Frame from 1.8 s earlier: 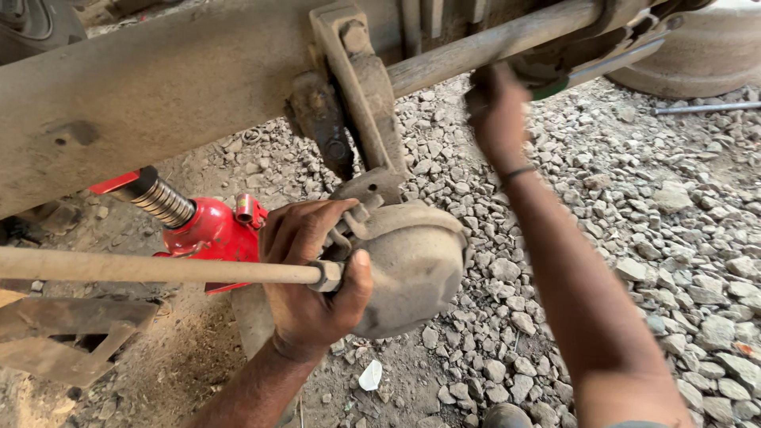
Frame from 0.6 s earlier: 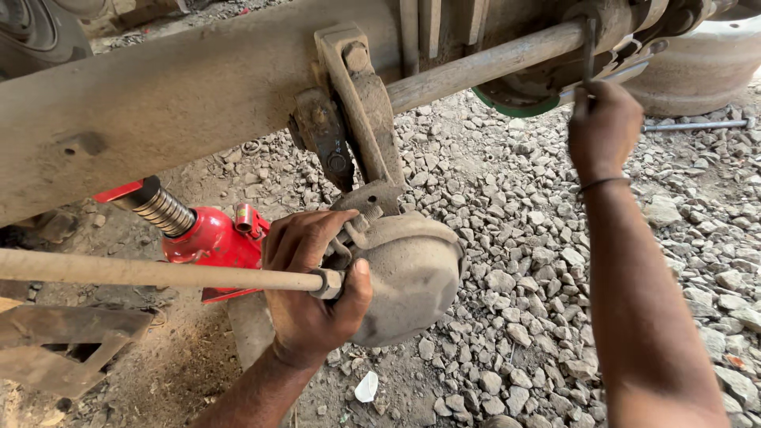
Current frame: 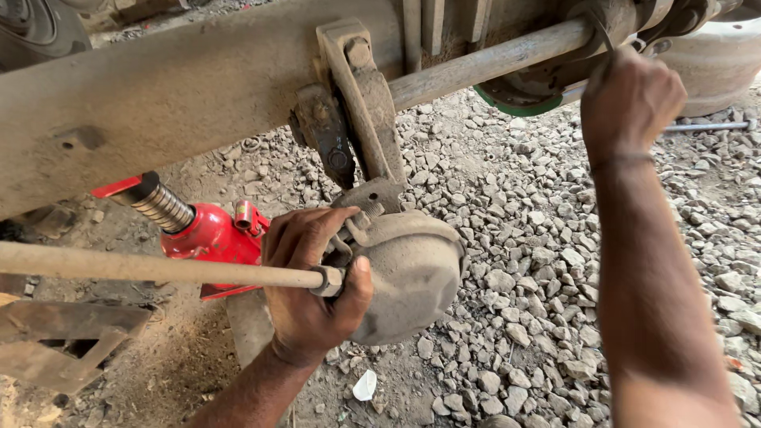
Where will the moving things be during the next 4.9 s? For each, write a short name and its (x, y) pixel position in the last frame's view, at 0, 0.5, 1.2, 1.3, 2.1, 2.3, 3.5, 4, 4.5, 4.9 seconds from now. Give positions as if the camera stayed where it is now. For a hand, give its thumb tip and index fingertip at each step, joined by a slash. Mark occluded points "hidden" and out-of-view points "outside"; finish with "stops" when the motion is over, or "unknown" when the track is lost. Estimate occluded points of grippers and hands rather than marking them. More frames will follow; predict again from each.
thin flat metal scraper: (606, 39) (611, 23) (617, 14) (618, 13) (593, 24) (598, 22) (626, 10) (627, 27) (607, 24) (595, 88)
right hand: (619, 54)/(606, 85) (610, 36)/(609, 44) (609, 26)/(600, 15) (630, 30)/(623, 9) (610, 46)/(604, 31) (611, 37)/(604, 19) (634, 41)/(627, 22) (637, 54)/(635, 35) (640, 50)/(628, 43) (626, 86)/(614, 84)

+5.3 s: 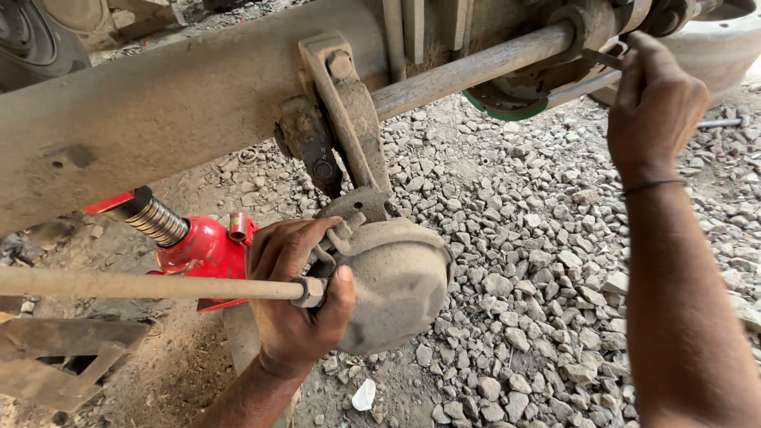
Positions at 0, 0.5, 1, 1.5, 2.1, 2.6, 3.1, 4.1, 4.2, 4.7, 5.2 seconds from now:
thin flat metal scraper: (606, 59) (569, 96) (578, 73) (586, 60) (597, 36) (588, 21) (583, 90) (424, 117) (422, 138) (432, 155) (432, 124)
left hand: (349, 266)/(332, 220) (352, 268)/(335, 222) (356, 269)/(338, 221) (358, 268)/(338, 219) (355, 268)/(336, 218) (354, 268)/(334, 218) (350, 270)/(331, 220) (354, 272)/(334, 223) (355, 272)/(337, 222) (369, 256)/(345, 211) (406, 239)/(381, 200)
right hand: (641, 52)/(632, 43) (587, 95)/(580, 107) (583, 92)/(581, 101) (584, 83)/(584, 83) (610, 33)/(603, 41) (590, 34)/(591, 40) (581, 105)/(575, 118) (433, 123)/(420, 136) (424, 131)/(412, 144) (452, 157)/(449, 160) (459, 131)/(450, 112)

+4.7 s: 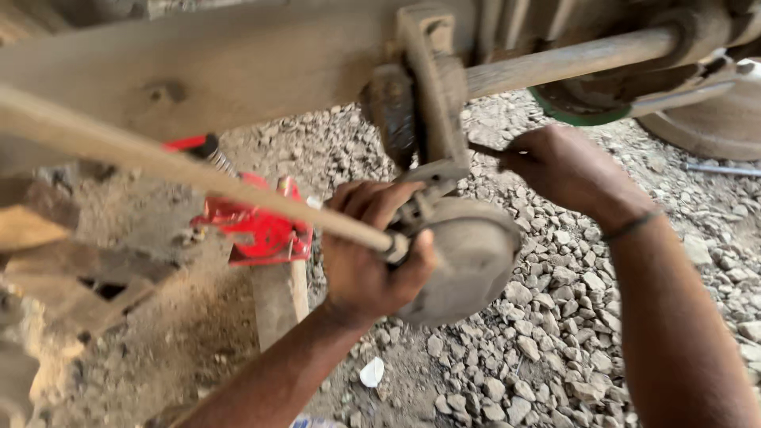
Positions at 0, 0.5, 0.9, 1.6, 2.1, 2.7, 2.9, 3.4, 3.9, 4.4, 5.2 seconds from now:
thin flat metal scraper: (487, 151) (500, 120) (519, 142) (499, 131) (528, 126) (481, 94) (510, 81) (465, 101) (450, 83) (460, 48) (474, 86)
left hand: (433, 233)/(416, 186) (466, 223)/(448, 182) (484, 224)/(461, 184) (476, 226)/(458, 192) (450, 229)/(436, 187) (451, 226)/(440, 188) (455, 229)/(442, 193) (493, 231)/(461, 186) (513, 217)/(480, 178) (568, 229)/(526, 155) (588, 235)/(532, 154)
right hand: (509, 157)/(503, 159) (527, 130)/(521, 111) (553, 146)/(536, 131) (520, 131)/(512, 127) (535, 129)/(543, 129) (497, 105)/(489, 94) (512, 104)/(503, 92) (491, 111)/(483, 92) (472, 74)/(473, 68) (465, 47)/(461, 35) (485, 69)/(485, 72)

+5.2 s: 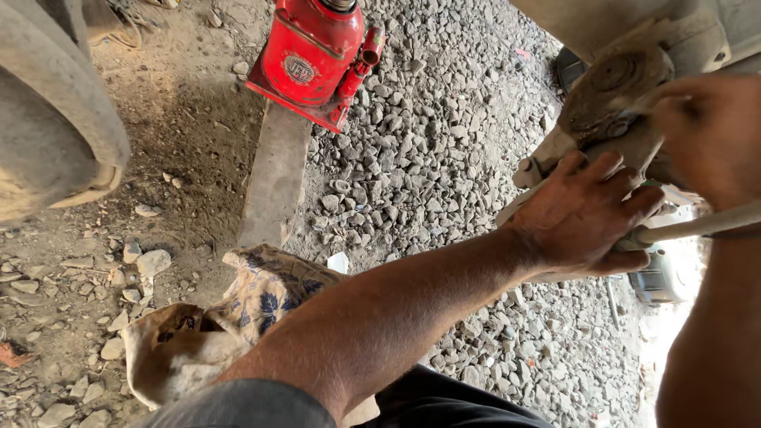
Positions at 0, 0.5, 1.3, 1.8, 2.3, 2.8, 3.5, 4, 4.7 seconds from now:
thin flat metal scraper: (630, 107) (648, 61) (664, 59) (670, 58) (668, 74) (639, 90) (602, 113) (600, 96) (613, 98)
right hand: (656, 104)/(647, 104) (678, 76)/(666, 73) (694, 64)/(683, 60) (674, 51)/(664, 50) (681, 72)/(671, 68) (663, 98)/(650, 91) (630, 119)/(630, 114) (610, 106)/(611, 97) (623, 115)/(624, 105)

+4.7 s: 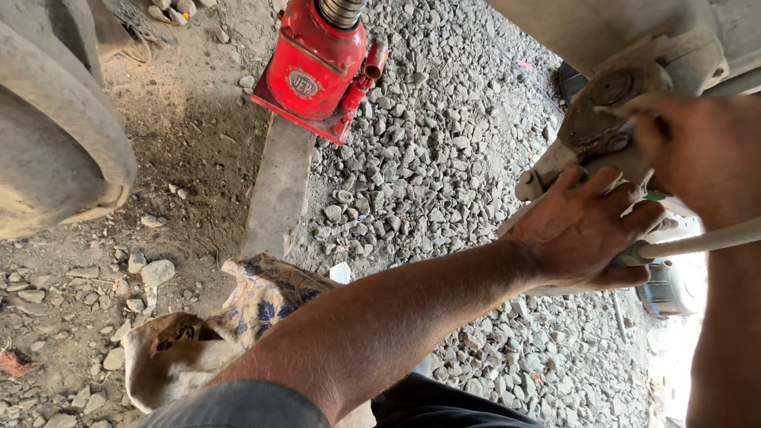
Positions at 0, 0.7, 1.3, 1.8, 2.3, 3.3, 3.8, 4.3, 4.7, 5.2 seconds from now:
thin flat metal scraper: (614, 112) (614, 138) (627, 156) (670, 133) (650, 138) (619, 141) (655, 134) (646, 126) hidden hidden
left hand: (645, 281)/(649, 204) (643, 282)/(652, 205) (634, 282)/(642, 210) (634, 282)/(643, 210) (632, 281)/(639, 209) (622, 280)/(625, 215) (616, 275)/(620, 213) (596, 264)/(596, 204) (568, 239)/(569, 199) (554, 230)/(567, 187)
right hand: (624, 128)/(624, 119) (630, 142)/(625, 129) (645, 159)/(647, 147) (648, 149)/(650, 135) (692, 134)/(699, 125) (655, 135)/(652, 144) (695, 107)/(687, 122) (678, 100)/(685, 97) (599, 134)/(604, 131) (592, 126)/(602, 121)

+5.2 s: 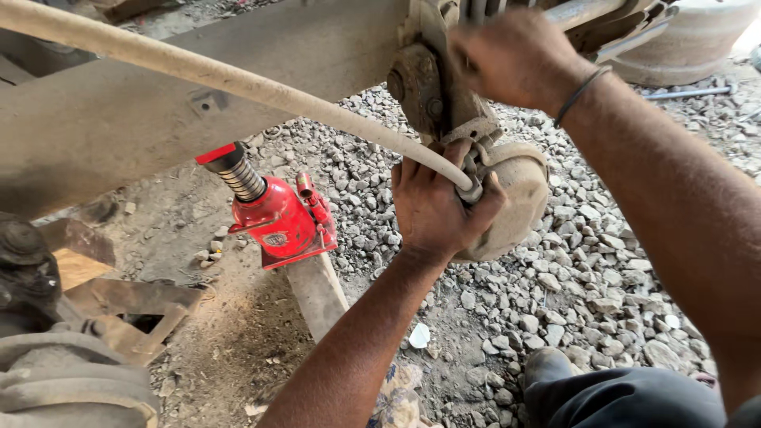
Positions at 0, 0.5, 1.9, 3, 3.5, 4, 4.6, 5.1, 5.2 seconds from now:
thin flat metal scraper: hidden hidden hidden hidden (407, 52) (407, 63) (409, 57) (421, 87) (422, 85)
left hand: (493, 181)/(469, 143) (491, 174)/(468, 141) (405, 123)/(395, 121) (389, 46)/(388, 38) (392, 64)/(399, 50) (397, 76)/(403, 51) (405, 85)/(406, 61) (416, 122)/(411, 90) (419, 123)/(412, 91)
right hand: (468, 73)/(471, 63) (462, 77)/(465, 69) (469, 49)/(459, 48) (474, 68)/(481, 71) (454, 79)/(459, 87) (449, 87)/(453, 97) stops

